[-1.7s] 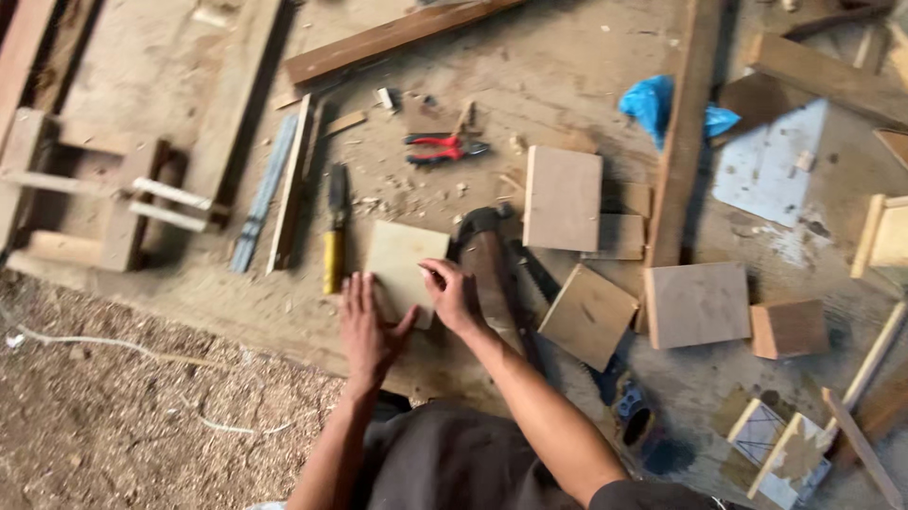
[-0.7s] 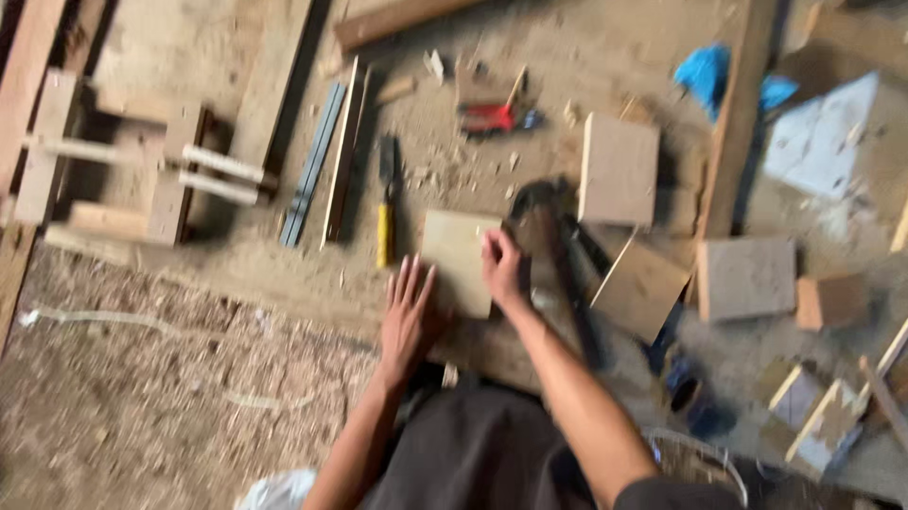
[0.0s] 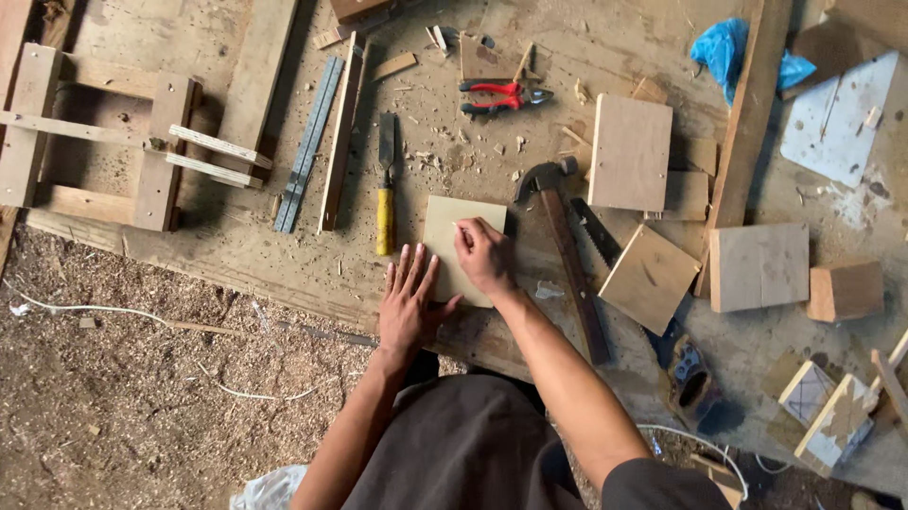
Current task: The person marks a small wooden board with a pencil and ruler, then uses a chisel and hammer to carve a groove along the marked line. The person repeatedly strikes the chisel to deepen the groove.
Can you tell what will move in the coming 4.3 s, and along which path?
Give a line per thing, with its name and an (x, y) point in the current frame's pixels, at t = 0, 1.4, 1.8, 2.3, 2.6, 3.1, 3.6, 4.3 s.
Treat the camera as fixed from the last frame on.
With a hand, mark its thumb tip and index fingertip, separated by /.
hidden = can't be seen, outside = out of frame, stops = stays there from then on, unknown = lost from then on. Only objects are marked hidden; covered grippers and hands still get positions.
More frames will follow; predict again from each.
small thin marking nail: (455, 224) hidden hidden hidden hidden (436, 224) (467, 206) (470, 206)
right hand: (457, 230)/(460, 225) (436, 233)/(437, 233) (431, 235)/(433, 233) (435, 232)/(438, 233) (431, 234)/(434, 233) (439, 227)/(441, 229) (465, 210)/(470, 211) (469, 209)/(474, 210)

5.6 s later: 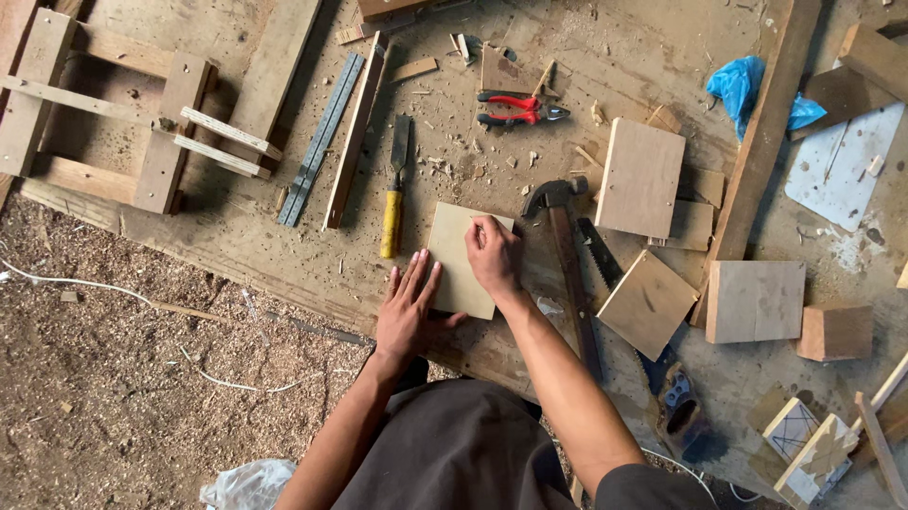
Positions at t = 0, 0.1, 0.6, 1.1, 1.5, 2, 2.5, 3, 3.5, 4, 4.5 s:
pale square wooden board: (467, 259) (467, 259) (467, 259) (467, 259) (467, 259) (467, 259) (467, 259) (471, 261) (487, 258) stops
metal ruler: (321, 139) (321, 139) (321, 139) (321, 139) (321, 139) (326, 120) (339, 123) (418, 191) (456, 250) (476, 267) (486, 255)
small thin marking nail: (471, 220) (470, 220) (458, 230) (463, 243) (467, 253) (461, 264) (466, 258) hidden hidden hidden hidden
left hand: (463, 314)/(435, 260) (462, 314)/(435, 260) (463, 315)/(435, 261) (459, 314)/(428, 258) (382, 260)/(380, 255) (305, 186)/(297, 201) (311, 187)/(294, 193) (393, 258)/(396, 257) (422, 298)/(418, 303) (445, 312)/(434, 312) (505, 312)/(452, 243)
right hand: (472, 225)/(476, 224) (470, 225)/(474, 224) (457, 237)/(459, 235) (436, 253)/(439, 250) (469, 256)/(471, 251) (465, 270)/(469, 264) (471, 263)/(473, 260) (436, 318)/(465, 296) (486, 312)/(502, 294) (473, 284)/(501, 277) (512, 257)/(525, 251)

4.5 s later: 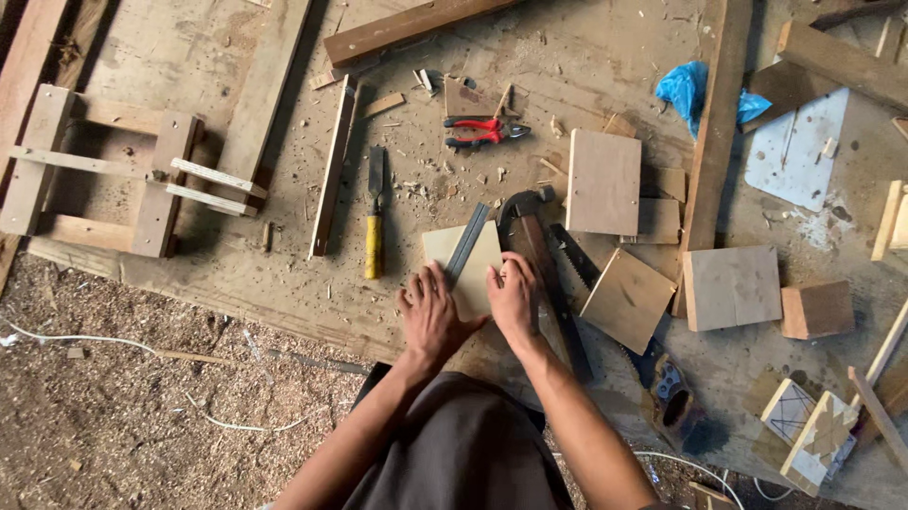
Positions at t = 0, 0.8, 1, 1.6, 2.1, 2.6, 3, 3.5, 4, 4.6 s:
pale square wooden board: (464, 271) (414, 291) (420, 294) (428, 275) (446, 277) stops
metal ruler: (457, 264) (417, 281) (427, 291) (495, 254) (451, 273) (453, 289) stops
left hand: (488, 321)/(430, 259) (387, 322)/(392, 247) (406, 340)/(375, 274) (442, 309)/(384, 263) (433, 304)/(394, 257) (445, 284)/(410, 232) stops
right hand: (492, 269)/(504, 263) (460, 287)/(468, 281) (482, 298)/(493, 302) (524, 312)/(540, 326) (484, 331)/(490, 337) (486, 341)/(506, 351) (485, 344)/(503, 353) (485, 346)/(504, 353) (486, 343)/(507, 352) (490, 342)/(514, 351)

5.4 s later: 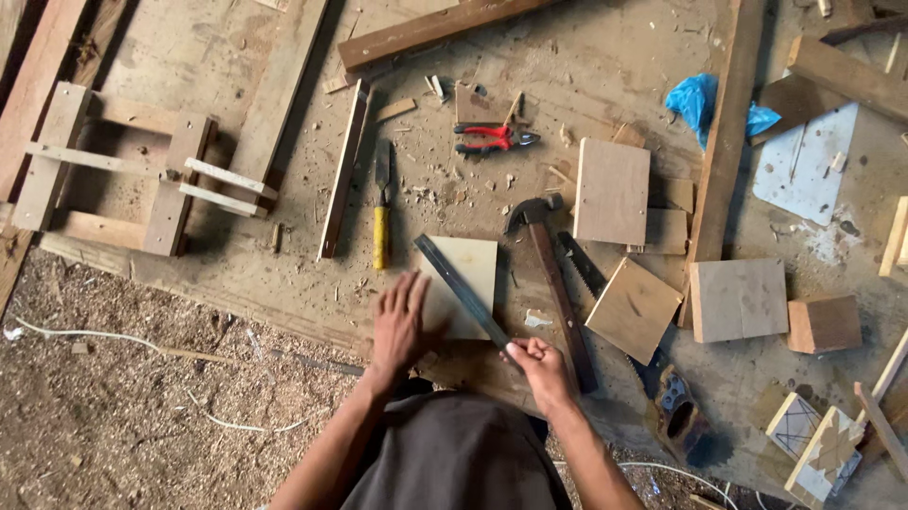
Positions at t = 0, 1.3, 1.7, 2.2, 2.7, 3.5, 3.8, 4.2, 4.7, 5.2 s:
pale square wooden board: (457, 288) (417, 251) (415, 246) stops
metal ruler: (467, 296) (465, 269) (440, 266) (442, 271) stops
left hand: (452, 323)/(423, 268) (392, 276)/(411, 226) (437, 303)/(430, 235) (442, 313)/(439, 230) stops
right hand: (512, 346)/(532, 358) (480, 323)/(504, 336) (456, 322)/(480, 327) (443, 330)/(465, 329) (481, 240)/(484, 246) (455, 230)/(456, 224) stops

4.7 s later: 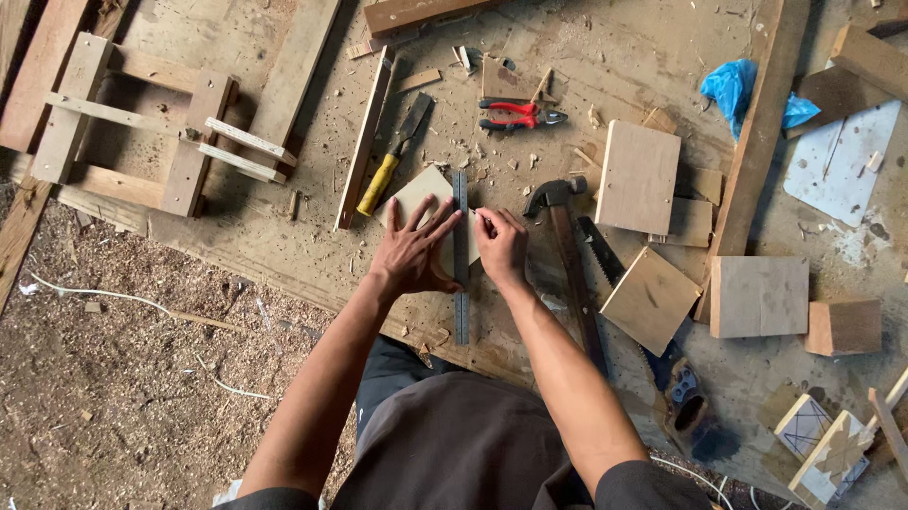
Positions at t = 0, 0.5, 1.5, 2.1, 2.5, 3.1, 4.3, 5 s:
right hand: (479, 215)/(480, 209) (479, 217)/(479, 212) (475, 216)/(476, 211) (475, 217)/(474, 213) (475, 215)/(474, 209) (474, 212)/(470, 217) (476, 268)/(470, 254) (473, 274)/(468, 262)

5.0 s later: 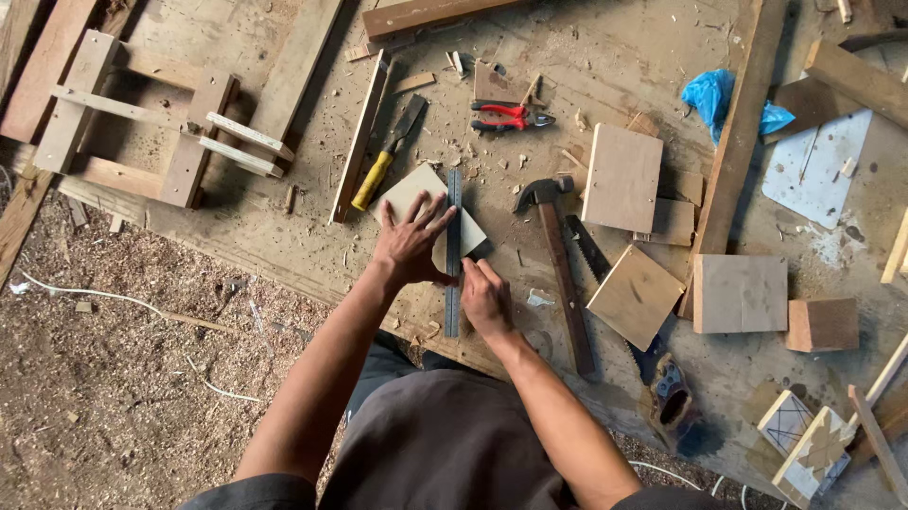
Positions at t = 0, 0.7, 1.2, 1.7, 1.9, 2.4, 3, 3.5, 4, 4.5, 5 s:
pale square wooden board: (427, 221) (427, 221) (427, 221) (427, 224) (431, 221) (427, 226) (442, 234) (454, 244) (454, 242) (482, 254) (487, 256)
metal ruler: (453, 252) (435, 258) (433, 262) (461, 263) (509, 250) (494, 255) (501, 249) (506, 248) (496, 253) (500, 260) (497, 269)
small thin marking nail: hidden (489, 263) (460, 275) (519, 257) hidden hidden hidden hidden hidden (532, 277) hidden
left hand: (451, 291)/(452, 205) (443, 294)/(423, 212) (449, 280)/(402, 237) (446, 283)/(401, 232) (410, 275)/(404, 218) (463, 278)/(385, 229) (459, 293)/(386, 251) (452, 300)/(414, 260) (451, 297)/(427, 267) (463, 312)/(445, 297) (483, 313)/(462, 264)
right hand: (469, 267)/(464, 256) (494, 268)/(496, 268) (470, 278)/(469, 282) (506, 269)/(509, 270) (549, 268)/(550, 268) (536, 277)/(538, 275) (537, 278)/(540, 277) (542, 277)/(546, 276) (534, 279)/(537, 278) (532, 284)/(535, 283) (523, 297)/(526, 296)

